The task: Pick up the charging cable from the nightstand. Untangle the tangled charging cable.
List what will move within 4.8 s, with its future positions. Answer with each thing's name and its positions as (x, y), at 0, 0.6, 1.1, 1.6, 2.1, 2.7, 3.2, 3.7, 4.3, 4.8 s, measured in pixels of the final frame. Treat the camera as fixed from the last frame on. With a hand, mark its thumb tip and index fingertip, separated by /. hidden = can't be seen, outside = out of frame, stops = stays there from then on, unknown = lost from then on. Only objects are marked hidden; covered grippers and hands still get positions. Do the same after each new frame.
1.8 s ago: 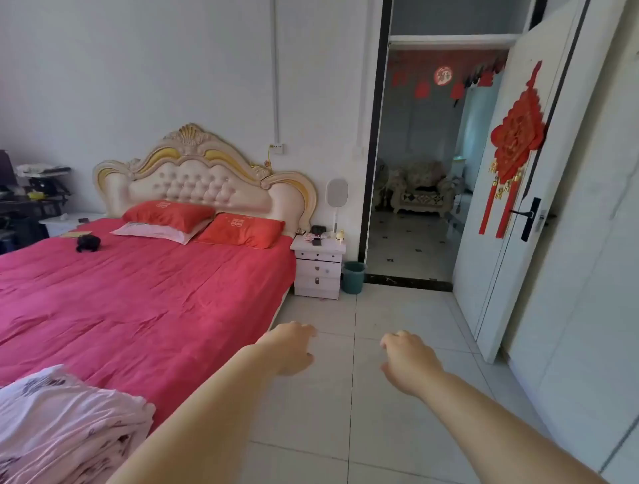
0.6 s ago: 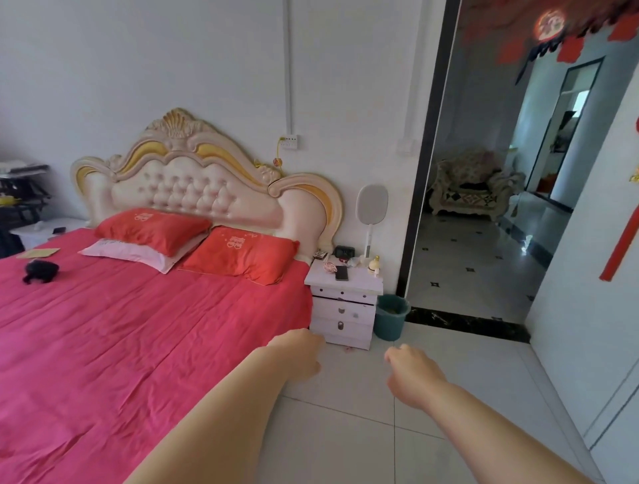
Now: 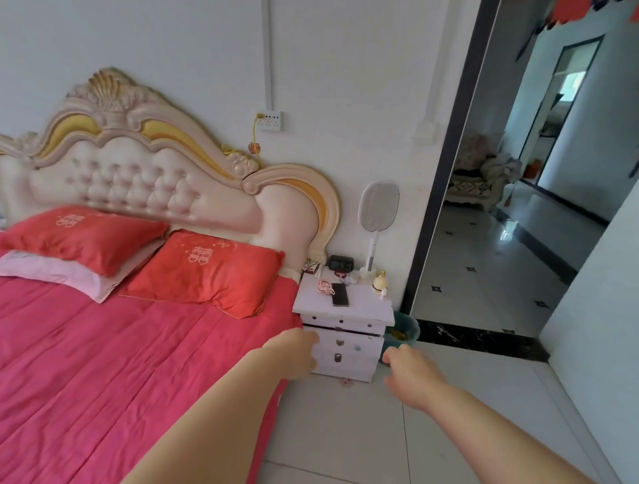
pink charging cable with white charger plug: (326, 287) (326, 287) (326, 287) (326, 287) (327, 285) (329, 213) (332, 168) (331, 155) (328, 145) (327, 142)
left hand: (315, 358)/(316, 333) (319, 270)/(321, 264) (314, 261)/(315, 258) (321, 276)/(316, 275) (326, 281)/(321, 287) (328, 204)/(326, 210) (332, 162)/(331, 169) (336, 149)/(335, 154) (335, 150)/(321, 129) (331, 146)/(325, 131)
right hand: (389, 370)/(385, 360) (358, 276)/(354, 274) (337, 265)/(339, 266) (332, 283)/(334, 280) (330, 286)/(329, 278) (335, 213)/(336, 197) (342, 170)/(346, 167) (344, 154)/(340, 160) (343, 141)/(337, 142) (333, 148)/(331, 140)

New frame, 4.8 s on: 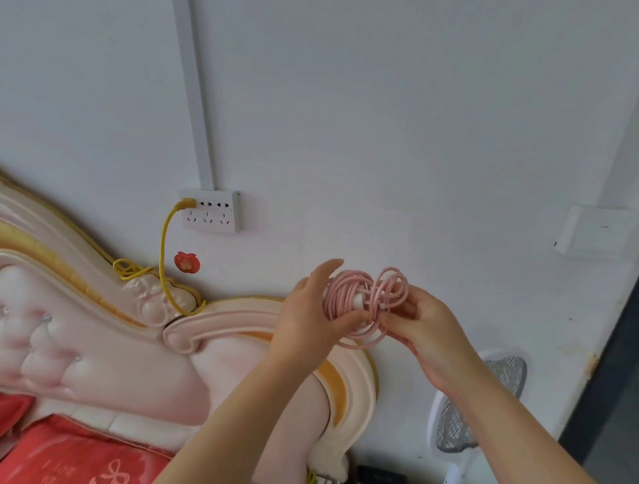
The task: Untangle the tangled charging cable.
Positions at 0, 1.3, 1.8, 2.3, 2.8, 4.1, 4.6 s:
pink charging cable with white charger plug: (356, 299) (342, 294) (327, 295) (315, 309) (306, 275) (297, 254) (293, 272)
left hand: (370, 315)/(346, 262) (358, 335)/(347, 270) (335, 328)/(325, 275) (288, 325)/(306, 264) (288, 295)/(290, 244) (294, 276)/(291, 230) (270, 278)/(287, 243)
right hand: (375, 314)/(368, 289) (375, 258)/(387, 253) (396, 217)/(410, 215) (424, 214)/(435, 219) (378, 317)/(390, 319) (324, 334)/(316, 308) (311, 283)/(290, 290)

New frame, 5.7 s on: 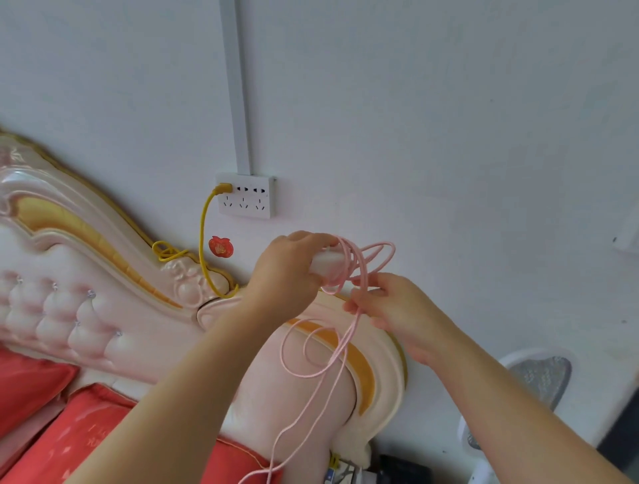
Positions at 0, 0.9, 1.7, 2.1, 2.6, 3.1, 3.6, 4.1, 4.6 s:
pink charging cable with white charger plug: (337, 264) (338, 262) (326, 280) (330, 293) (329, 264) (325, 274) (301, 273) (312, 251) (304, 247)
left hand: (317, 272)/(333, 236) (328, 280)/(341, 237) (303, 284)/(320, 254) (320, 311)/(343, 271) (320, 280)/(327, 241) (306, 282)/(319, 242) (293, 289)/(300, 236) (309, 260)/(294, 221) (299, 255)/(287, 222)
right hand: (343, 286)/(341, 285) (338, 330)/(325, 293) (349, 302)/(354, 276) (402, 256)/(390, 253) (349, 312)/(333, 314) (329, 300)/(323, 306) (387, 293)/(375, 295) (364, 282)/(361, 292) (364, 279)/(356, 282)

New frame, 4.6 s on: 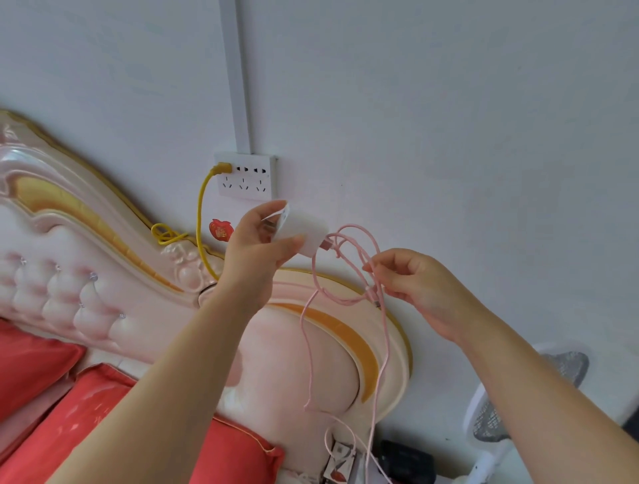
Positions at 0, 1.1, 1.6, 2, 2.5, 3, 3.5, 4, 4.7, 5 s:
pink charging cable with white charger plug: (305, 232) (275, 233) (286, 220) (279, 223) (291, 222) (294, 232) (294, 234) (269, 223) (299, 222) (314, 253)
left hand: (300, 240)/(287, 204) (270, 247)/(255, 209) (284, 232)/(267, 198) (281, 233)/(259, 205) (291, 233)/(274, 205) (291, 247)/(277, 208) (300, 226)/(289, 204) (279, 222)/(250, 184) (318, 234)/(287, 185) (325, 266)/(319, 218)
right hand: (370, 268)/(361, 271) (424, 259)/(424, 258) (397, 255)/(387, 256) (386, 244)/(372, 240) (377, 230)/(380, 230) (371, 225)/(356, 223) (329, 261)/(346, 231) (371, 260)/(366, 246) (330, 266)/(342, 272) (351, 226)/(344, 238)

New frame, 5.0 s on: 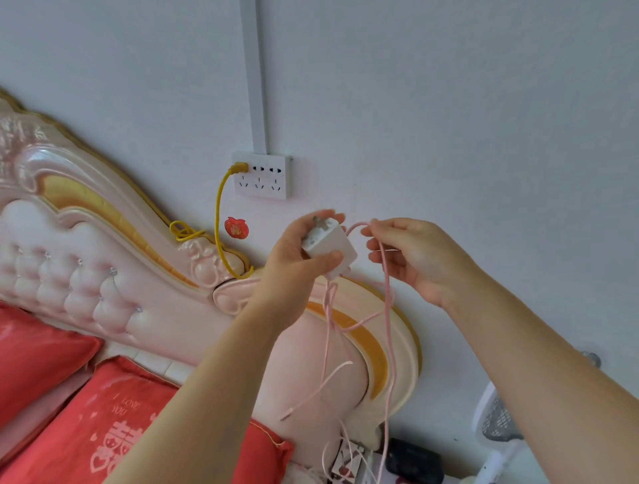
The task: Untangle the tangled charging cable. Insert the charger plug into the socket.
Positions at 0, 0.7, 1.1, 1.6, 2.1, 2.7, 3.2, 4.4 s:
pink charging cable with white charger plug: (330, 247) (362, 252) (448, 159) (416, 128) (430, 196) (411, 216) (440, 195) (429, 186)
left hand: (341, 260)/(336, 215) (329, 218)/(333, 210) (311, 259)/(316, 250) (420, 325)/(383, 267) (362, 283)/(370, 275) (330, 295)/(336, 298) (354, 361)/(367, 292) (319, 375)/(328, 373)
right hand: (365, 223)/(359, 234) (362, 250)/(351, 232) (448, 159)/(447, 136) (416, 128)/(422, 113) (430, 196)/(437, 178) (413, 218)/(421, 197) (440, 195)/(445, 176) (442, 186)/(429, 163)

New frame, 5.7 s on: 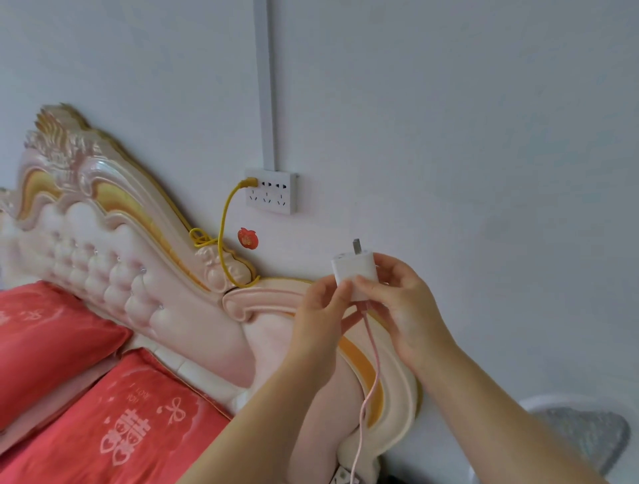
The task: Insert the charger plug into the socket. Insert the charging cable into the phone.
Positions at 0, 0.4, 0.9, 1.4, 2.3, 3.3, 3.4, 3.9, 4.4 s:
pink charging cable with white charger plug: (355, 274) (339, 279) (297, 247) (291, 220) (292, 198) outside stops
left hand: (347, 280)/(358, 278) (326, 270)/(351, 284) (276, 236)/(269, 223) (270, 203)/(265, 194) (273, 188)/(264, 192) (344, 447)/(347, 435) outside/(352, 473) outside outside
right hand: (354, 278)/(361, 256) (339, 264)/(330, 240) (318, 214)/(322, 192) (323, 206)/(321, 180) (325, 204)/(322, 178) (388, 459)/(386, 437) outside outside outside

